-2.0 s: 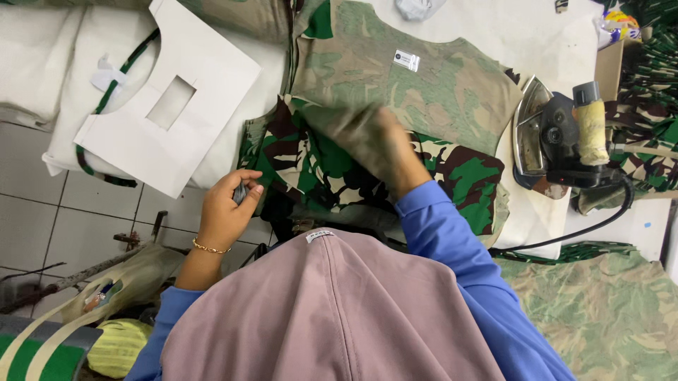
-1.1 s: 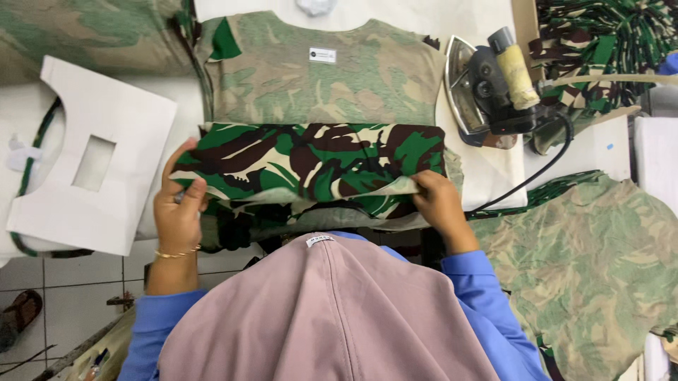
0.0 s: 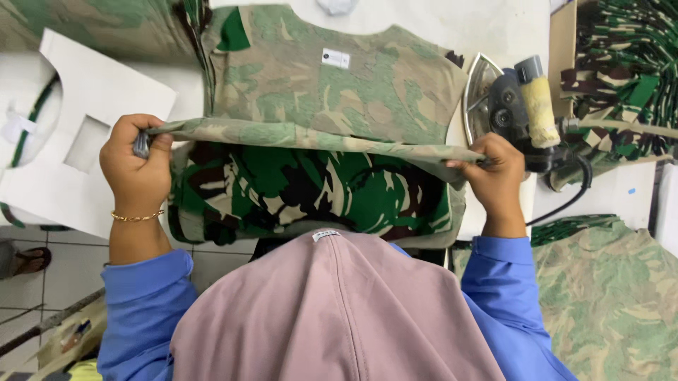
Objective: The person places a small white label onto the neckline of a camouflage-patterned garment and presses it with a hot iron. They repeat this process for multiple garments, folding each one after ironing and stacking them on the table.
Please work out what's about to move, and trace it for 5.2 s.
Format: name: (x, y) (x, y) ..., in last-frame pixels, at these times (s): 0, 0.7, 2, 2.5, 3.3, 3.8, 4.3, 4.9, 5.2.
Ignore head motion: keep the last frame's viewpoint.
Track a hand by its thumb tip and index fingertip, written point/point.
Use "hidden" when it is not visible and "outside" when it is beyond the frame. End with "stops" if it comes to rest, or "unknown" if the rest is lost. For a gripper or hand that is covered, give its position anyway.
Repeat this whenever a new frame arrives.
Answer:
camouflage shirt panel: (312, 138) (321, 171) (327, 171) (326, 156) (322, 108) (327, 84) (319, 77) (327, 79) (327, 79)
stack of small white labels: (141, 144) (222, 202) hidden (178, 149) (229, 60) hidden hidden hidden hidden
left hand: (165, 135)/(161, 128) (227, 206)/(238, 191) (277, 200)/(283, 200) (194, 142)/(200, 141) (239, 59)/(236, 57) (250, 23)/(240, 15) (285, 42)/(295, 17) (296, 72)/(307, 46) (295, 69)/(307, 45)
right hand: (443, 160)/(476, 165) (409, 221)/(419, 220) (389, 216)/(387, 200) (449, 177)/(444, 168) (416, 84)/(417, 83) (410, 51)/(419, 36) (325, 62)/(330, 26) (376, 59)/(381, 28) (344, 74)/(346, 40)

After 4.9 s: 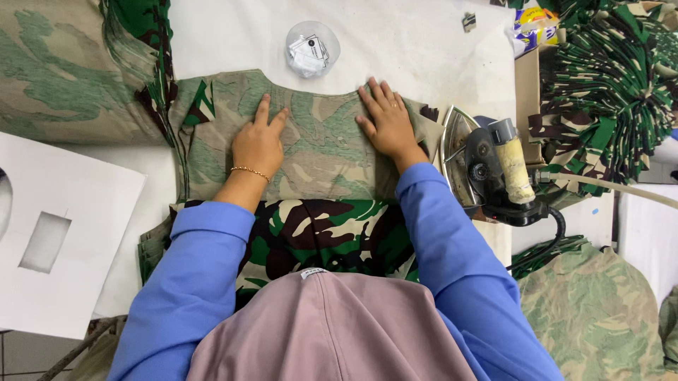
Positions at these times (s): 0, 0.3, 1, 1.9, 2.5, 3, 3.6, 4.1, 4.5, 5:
steam iron with taped handle: (490, 169) (490, 169) (490, 169) (490, 169) (490, 169) (490, 169) (490, 169) (486, 168) (477, 179) (329, 128)
stack of small white labels: hidden hidden (296, 252) (291, 218) hidden hidden (270, 146) (250, 226) (247, 238) (249, 235)
small white size label: hidden hidden hidden (323, 213) (315, 124) stops
left hand: (275, 140)/(286, 113) (274, 138)/(286, 113) (298, 251)/(303, 204) (310, 216)/(308, 210) (304, 143)/(300, 128) (300, 131)/(298, 112) (284, 148)/(281, 126) (251, 223)/(255, 204) stops
right hand: (356, 120)/(359, 89) (325, 140)/(325, 106) (301, 262)/(303, 230) (323, 207)/(326, 199) (316, 135)/(318, 113) (315, 130)/(316, 112) (342, 177)/(343, 156) (485, 146)/(511, 144) (477, 165)/(496, 158) (295, 105)/(323, 89)

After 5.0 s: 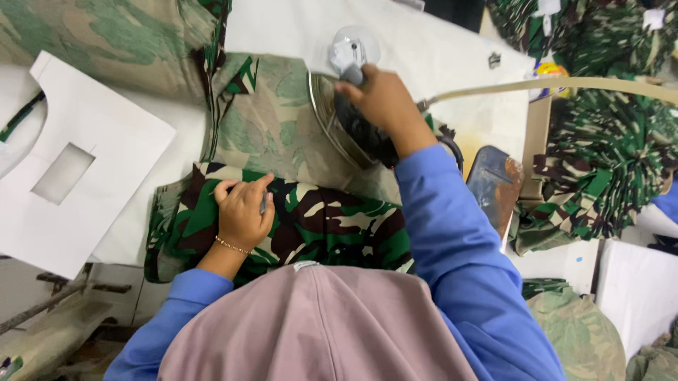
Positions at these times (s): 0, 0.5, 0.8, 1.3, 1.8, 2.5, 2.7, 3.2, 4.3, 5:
steam iron with taped handle: (358, 119) (447, 173) (494, 197) stops
camouflage shirt panel: (312, 224) (312, 224) (312, 224) (305, 219) (309, 225) (317, 222) (317, 226) (322, 210) (328, 130) (338, 135)
stack of small white labels: (264, 202) (262, 201) (263, 203) (252, 240) (298, 263) (313, 255) (317, 255) (199, 194) hidden hidden
left hand: (268, 193)/(272, 176) (267, 193)/(271, 176) (268, 194)/(272, 177) (260, 242)/(273, 228) (306, 271)/(305, 252) (308, 246)/(313, 243) (313, 239)/(317, 241) (211, 196)/(223, 195) (264, 82)/(267, 73) (318, 128)/(328, 120)
right hand: (335, 87)/(360, 80) (438, 135)/(461, 144) (498, 167)/(520, 173) (307, 264)/(318, 260) (324, 265)/(334, 264) (334, 242)/(334, 248) (320, 274)/(334, 251) (426, 241)/(418, 231) (351, 129)/(349, 122) (341, 176)/(338, 142)

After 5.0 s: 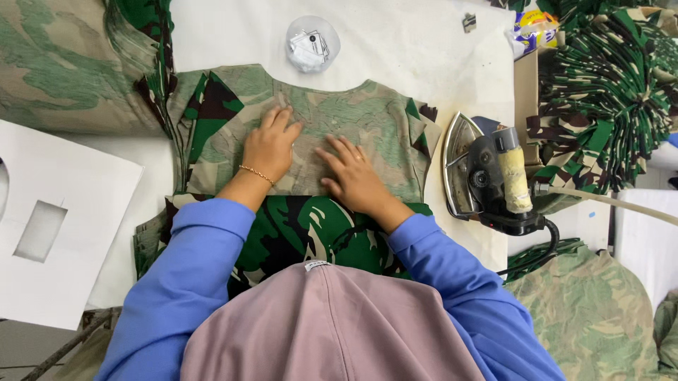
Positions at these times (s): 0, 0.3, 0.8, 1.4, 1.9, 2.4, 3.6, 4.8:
stack of small white labels: hidden hidden hidden hidden (300, 267) (321, 290) (324, 301) (277, 171)
left hand: (291, 139)/(300, 129) (290, 142)/(302, 123) (282, 127)/(291, 118) (268, 185)/(285, 165) (300, 263)/(312, 229) (330, 291)/(329, 229) (326, 280)/(346, 227) (297, 177)/(290, 168)
right hand: (324, 183)/(315, 150) (367, 132)/(371, 103) (331, 130)/(326, 104) (359, 182)/(359, 158) (369, 206)/(369, 185) (328, 305)/(330, 278) (329, 311)/(332, 290) (322, 140)/(326, 137)

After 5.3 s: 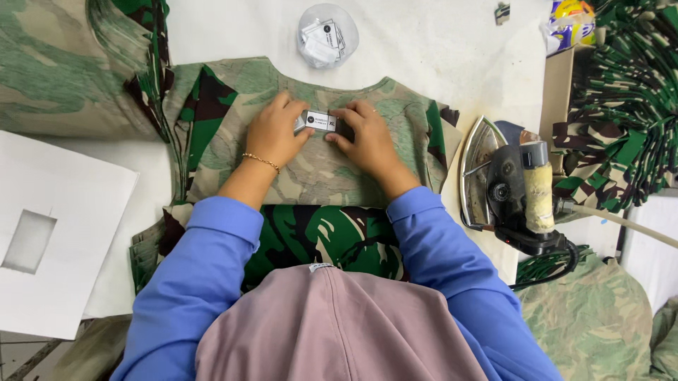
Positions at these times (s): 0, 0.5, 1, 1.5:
stack of small white labels: (298, 124) (299, 125) (283, 137) (254, 220)
left hand: (310, 132)/(307, 109) (307, 133)/(309, 112) (298, 143)/(294, 116) (261, 213)/(263, 192)
right hand: (329, 137)/(330, 113) (327, 133)/(333, 114) (347, 162)/(349, 142) (530, 160)/(527, 163)

